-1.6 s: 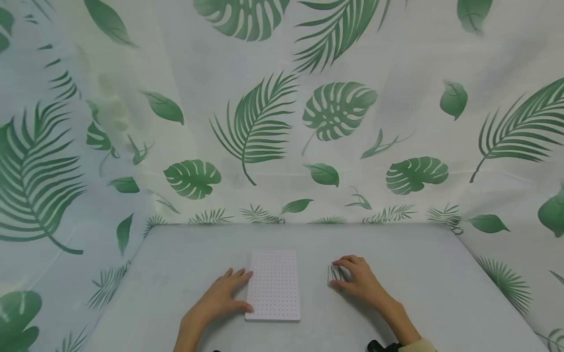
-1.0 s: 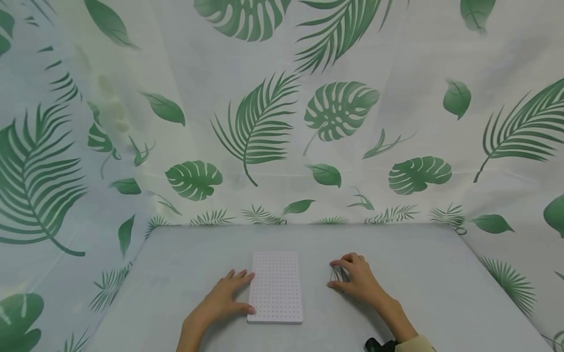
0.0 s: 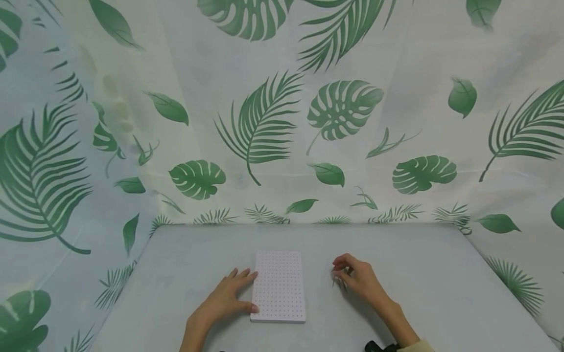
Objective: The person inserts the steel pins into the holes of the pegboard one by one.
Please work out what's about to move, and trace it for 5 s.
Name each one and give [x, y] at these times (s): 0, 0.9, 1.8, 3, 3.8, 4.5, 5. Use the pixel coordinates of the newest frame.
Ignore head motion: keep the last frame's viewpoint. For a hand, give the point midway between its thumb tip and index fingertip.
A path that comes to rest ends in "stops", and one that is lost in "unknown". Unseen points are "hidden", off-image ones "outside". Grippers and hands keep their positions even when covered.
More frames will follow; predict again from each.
thin steel pin: [333, 273] [314, 270] [296, 263] [284, 261] stops
right hand: [343, 268] [324, 261] [306, 257] [294, 258] [316, 262] [342, 267] [346, 274]

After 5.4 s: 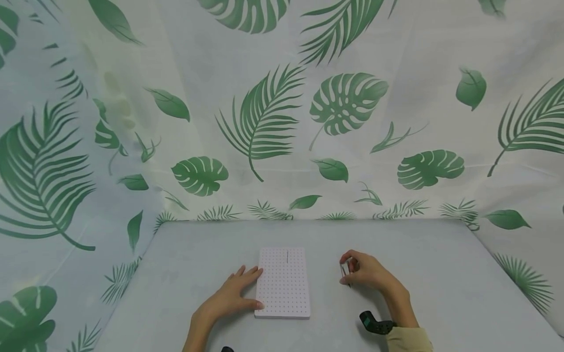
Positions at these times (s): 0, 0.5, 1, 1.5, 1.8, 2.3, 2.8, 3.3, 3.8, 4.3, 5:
thin steel pin: [342, 271] [343, 265] [340, 261] [332, 261] [321, 260] [310, 258] [296, 259] [289, 260] stops
right hand: [350, 272] [352, 263] [349, 257] [342, 255] [332, 255] [320, 252] [307, 254] [301, 255] [297, 259] [299, 260] [316, 262]

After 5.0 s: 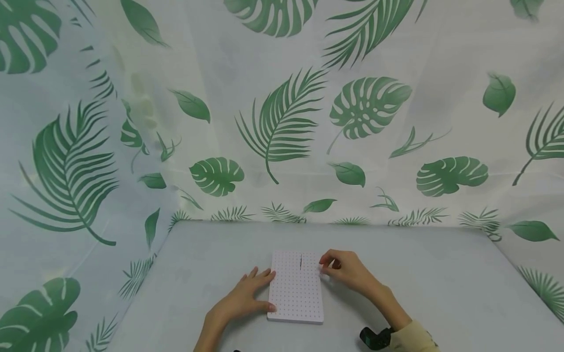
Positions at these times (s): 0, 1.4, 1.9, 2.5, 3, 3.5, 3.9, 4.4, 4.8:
right hand: [330, 267] [367, 278] [367, 281] [366, 279] [365, 278] [369, 273] [372, 270] stops

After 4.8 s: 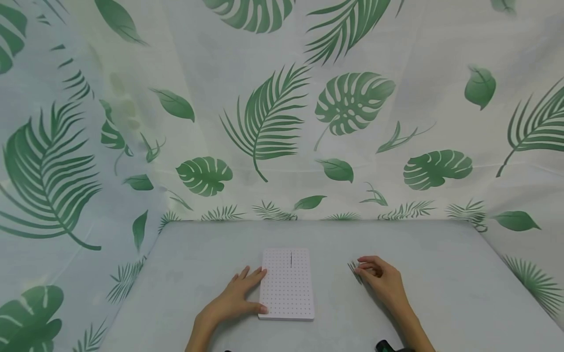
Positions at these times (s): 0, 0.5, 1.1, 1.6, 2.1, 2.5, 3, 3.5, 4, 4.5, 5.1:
thin steel pin: [355, 266] [352, 266] [333, 269] [326, 269] [311, 266] [301, 265] [293, 266] stops
right hand: [366, 265] [364, 269] [344, 269] [338, 267] [321, 262] [312, 262] [305, 263] stops

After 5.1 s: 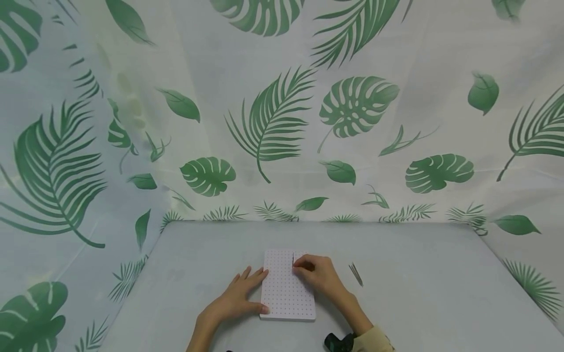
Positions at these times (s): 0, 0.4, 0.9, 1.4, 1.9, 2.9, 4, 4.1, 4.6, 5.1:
thin steel pin: [354, 275] [354, 275] [354, 275] [354, 275] [354, 275] [354, 275] [355, 272] [355, 272] [356, 269] [360, 265]
right hand: [304, 268] [303, 266] [310, 268] [321, 268] [336, 263] [365, 266] [363, 274] [362, 274] [365, 271] [370, 266]

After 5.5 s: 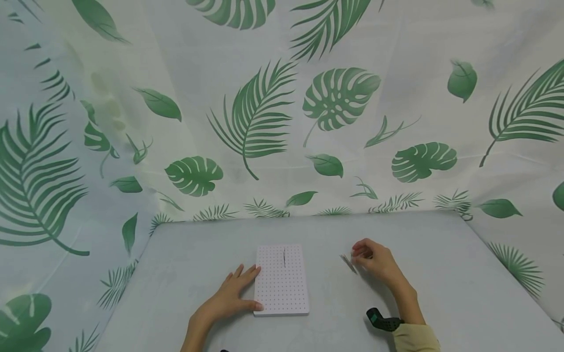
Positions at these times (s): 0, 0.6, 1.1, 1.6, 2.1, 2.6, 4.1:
thin steel pin: [352, 256] [348, 253] [341, 253] [333, 258] [326, 260] [317, 262] [287, 262]
right hand: [363, 255] [359, 249] [353, 250] [343, 252] [336, 255] [327, 258] [296, 258]

